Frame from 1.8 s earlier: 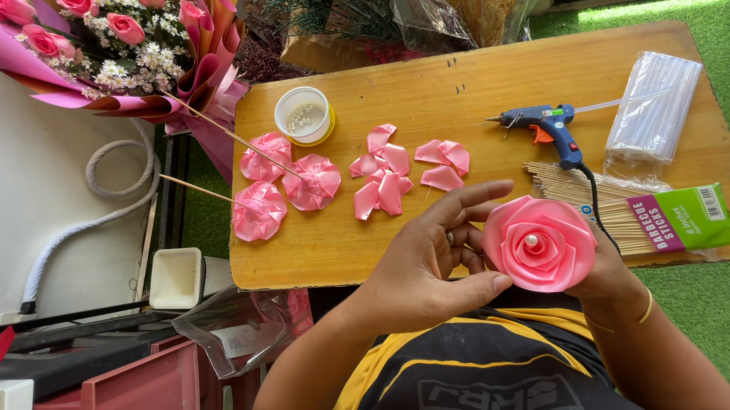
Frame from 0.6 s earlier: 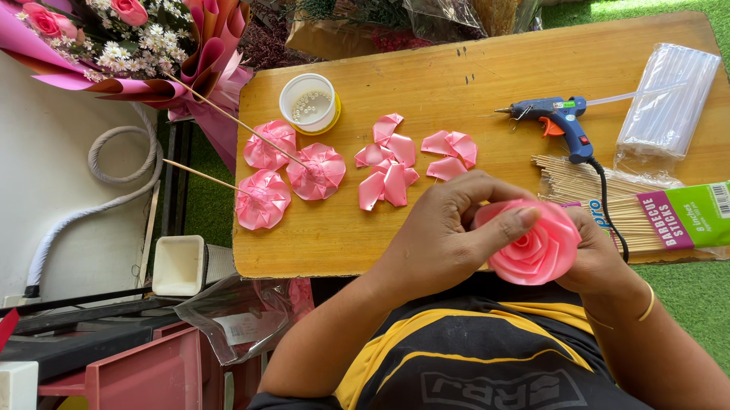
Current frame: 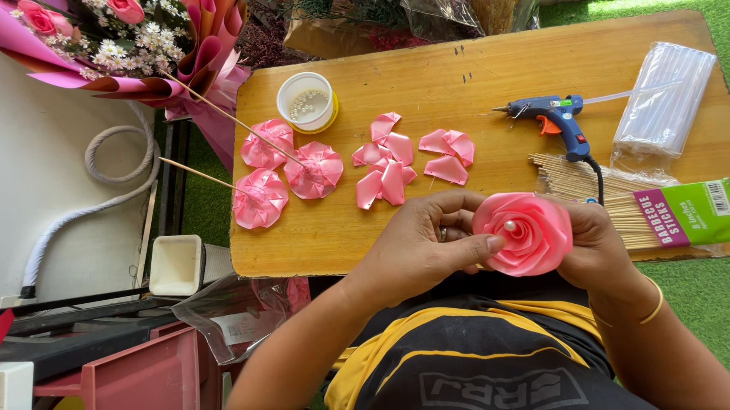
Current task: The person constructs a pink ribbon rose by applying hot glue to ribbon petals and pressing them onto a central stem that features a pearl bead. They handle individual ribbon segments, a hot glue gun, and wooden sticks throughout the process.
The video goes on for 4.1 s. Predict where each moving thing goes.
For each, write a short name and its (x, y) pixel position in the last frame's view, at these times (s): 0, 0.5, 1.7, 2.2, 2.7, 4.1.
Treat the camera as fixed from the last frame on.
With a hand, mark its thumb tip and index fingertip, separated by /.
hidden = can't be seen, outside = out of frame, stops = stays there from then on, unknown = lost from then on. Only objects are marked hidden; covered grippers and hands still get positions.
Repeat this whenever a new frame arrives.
pink ribbon rose with pearl center: (521, 233) (515, 234) (524, 236) (522, 228) (513, 235) (578, 98)
left hand: (506, 243)/(510, 221) (496, 246)/(498, 222) (480, 269)/(487, 201) (513, 247)/(511, 209) (509, 250)/(506, 218) (422, 145)/(439, 132)
right hand: (522, 244)/(514, 221) (515, 248)/(508, 226) (519, 253)/(508, 222) (511, 251)/(491, 234) (510, 251)/(504, 258) (569, 135)/(586, 132)

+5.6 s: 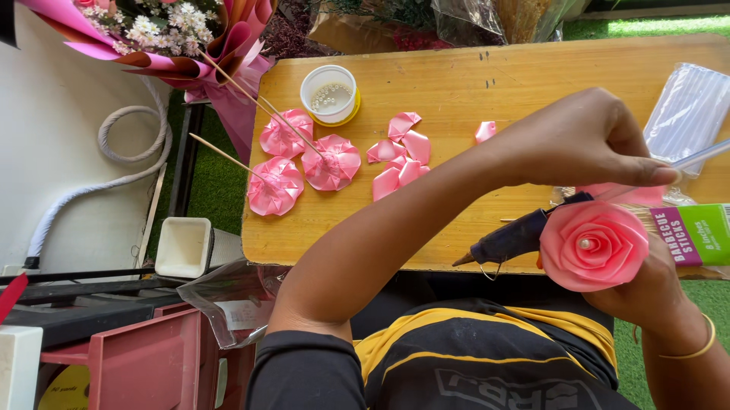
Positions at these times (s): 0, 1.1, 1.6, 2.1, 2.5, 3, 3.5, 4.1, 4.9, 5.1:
pink ribbon rose with pearl center: (592, 245) (690, 230) (681, 227) (693, 202) (666, 165) (597, 103) (590, 191) (577, 232) (563, 237) (562, 239)
blue hot glue gun: (528, 232) (608, 199) (596, 196) (609, 171) (593, 147) (571, 120) stops
pink ribbon petal: (622, 194) (504, 178) (500, 180) (496, 189) (492, 192) (451, 211) (484, 203) (517, 211) (511, 220) (512, 219)
left hand: (679, 180)/(617, 191) (489, 177)/(505, 160) (485, 178)/(500, 162) (482, 187)/(497, 175) (476, 189)/(491, 181) (443, 211)/(448, 192) (472, 201)/(480, 189) (514, 234)/(529, 184) (518, 253)/(534, 195) (518, 254)/(525, 181)
right hand: (554, 268)/(589, 229) (598, 227)/(651, 193) (595, 224)/(649, 192) (612, 201)/(663, 168) (596, 186)/(628, 186) (561, 134)/(597, 137) (582, 215)/(582, 199) (554, 235)/(555, 210) (541, 239)/(533, 214) (542, 243)/(532, 217)

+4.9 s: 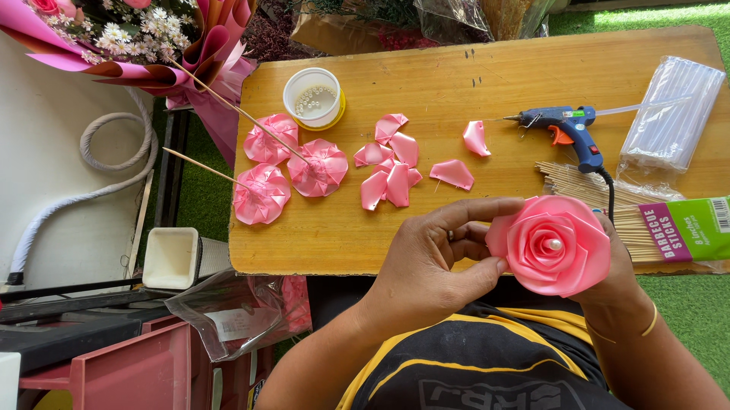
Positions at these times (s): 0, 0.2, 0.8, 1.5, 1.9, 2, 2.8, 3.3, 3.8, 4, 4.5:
pink ribbon rose with pearl center: (555, 245) (555, 247) (553, 251) (536, 260) (526, 251) (527, 252) (530, 240) (529, 228) (521, 215) (573, 173) (568, 125)
blue hot glue gun: (563, 121) (563, 121) (563, 121) (563, 121) (563, 121) (563, 121) (563, 121) (563, 121) (563, 121) (563, 121) (547, 118)
pink ribbon petal: (370, 155) (370, 155) (370, 155) (370, 155) (370, 155) (370, 155) (370, 155) (370, 155) (370, 155) (370, 155) (389, 169)
left hand: (510, 265)/(525, 204) (510, 266)/(515, 189) (521, 248)/(525, 194) (532, 237)/(539, 239) (516, 256)/(524, 220) (515, 258)/(521, 216) (515, 245)/(491, 181) (511, 243)/(485, 167) (508, 235)/(521, 248) (437, 219)/(411, 179) (359, 153)/(371, 137)
right hand: (534, 246)/(525, 219) (535, 249)/(524, 222) (538, 259)/(520, 229) (537, 265)/(525, 248) (528, 262)/(519, 237) (528, 261)/(520, 242) (516, 257)/(530, 240) (518, 253)/(504, 202) (529, 241)/(520, 180) (556, 212)/(560, 185) (556, 153)/(582, 144)

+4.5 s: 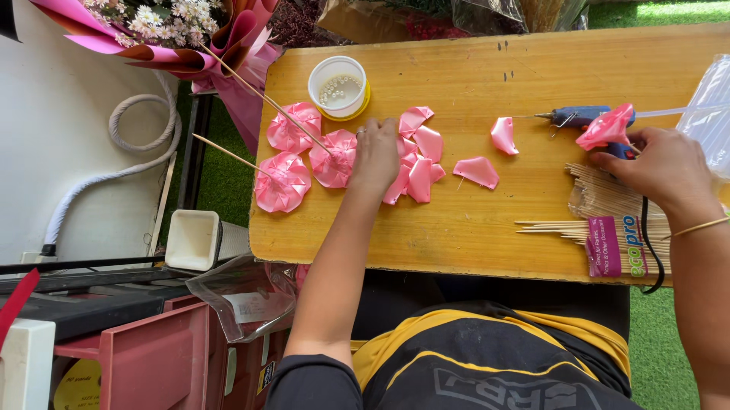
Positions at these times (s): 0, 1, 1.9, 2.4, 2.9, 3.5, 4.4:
pink ribbon rose with pearl center: (606, 126) (674, 222) (646, 240) (658, 219) (639, 173) (625, 101) (612, 240)
blue hot glue gun: (584, 118) (590, 202) (567, 210) (573, 189) (573, 155) (590, 119) (613, 130)
pink ribbon petal: (418, 168) (456, 200) (465, 209) (470, 223) (470, 228) (456, 220) (524, 228)
left hand: (382, 146)/(395, 130) (454, 211)/(454, 189) (464, 221)/(468, 190) (468, 234)/(476, 202) (463, 237)/(478, 212) (450, 229)/(456, 204) (518, 251)/(525, 197)
right hand: (591, 155)/(619, 147) (592, 226)/(624, 225) (634, 207)/(631, 201) (676, 183)/(629, 179) (594, 184)/(625, 166) (610, 125)/(632, 131) (566, 234)/(560, 196)

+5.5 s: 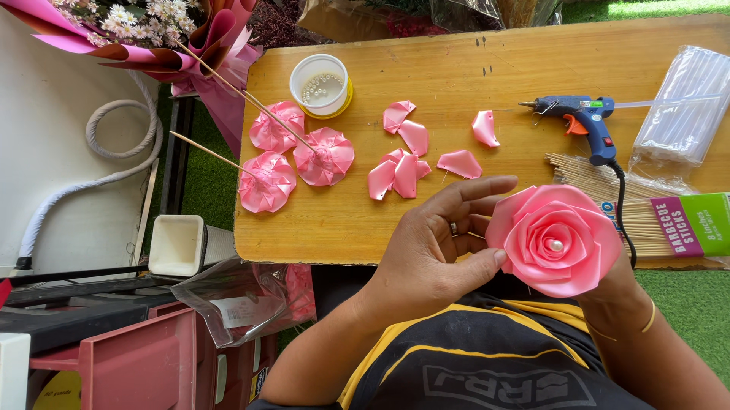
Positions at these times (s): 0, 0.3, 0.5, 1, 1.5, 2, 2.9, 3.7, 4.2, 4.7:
pink ribbon rose with pearl center: (555, 240) (554, 246) (551, 250) (544, 255) (540, 231) (529, 230) (609, 113) (651, 160) (632, 229) (627, 228)
blue hot glue gun: (579, 110) (579, 110) (579, 110) (579, 110) (579, 110) (579, 110) (572, 109) (566, 154) (538, 195) (528, 195)
pink ribbon petal: (405, 175) (405, 175) (405, 175) (405, 175) (405, 175) (405, 175) (407, 171) (443, 189) (447, 194) (448, 196)
left hand: (511, 257)/(512, 185) (517, 236)/(530, 199) (545, 232)/(544, 218) (546, 226)/(539, 231) (529, 240)/(528, 220) (517, 252)/(508, 218) (399, 178)/(401, 156) (437, 198)/(439, 176) (441, 202)/(444, 174) (442, 205)/(445, 176)
right hand: (540, 243)/(512, 246) (545, 261)/(501, 219) (572, 212)/(510, 218) (567, 220)/(518, 205) (562, 213)/(531, 178) (546, 213)/(540, 160) (584, 141)/(612, 140) (576, 212)/(612, 137) (644, 184)/(616, 183) (636, 173)/(613, 173)

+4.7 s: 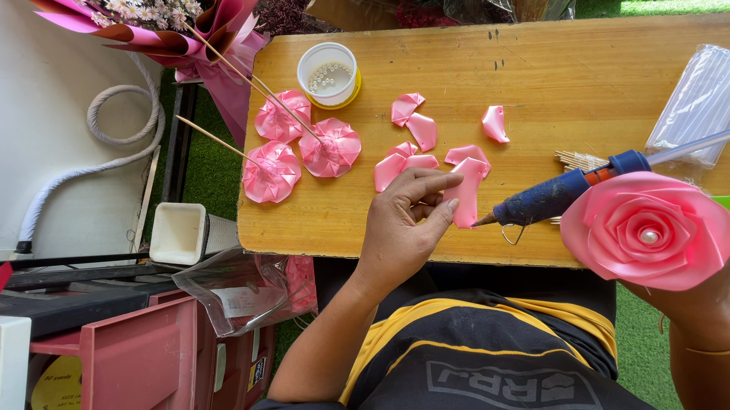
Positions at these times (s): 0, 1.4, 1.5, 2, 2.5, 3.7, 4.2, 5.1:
pink ribbon rose with pearl center: (647, 231) (611, 85) (608, 86) (616, 134) (623, 235) (591, 249) (594, 256) (560, 258)
blue hot glue gun: (557, 195) (581, 103) (578, 100) (605, 100) stops
pink ribbon petal: (463, 192) (440, 218) (441, 225) (465, 207) (545, 218) (542, 233) (546, 226) hidden
left hand: (455, 202)/(459, 172) (436, 217)/(438, 196) (435, 221)/(439, 203) (459, 212)/(462, 187) (529, 233)/(549, 187) (540, 272)/(556, 193) (541, 255)/(558, 203) (569, 233)/(563, 232)
right hand: (658, 175)/(634, 174) (576, 124)/(602, 128) (570, 120)/(599, 129) (614, 166)/(607, 158) (649, 216)/(583, 211) (581, 245)/(559, 222) (560, 260)/(532, 264) (560, 240)/(531, 227)

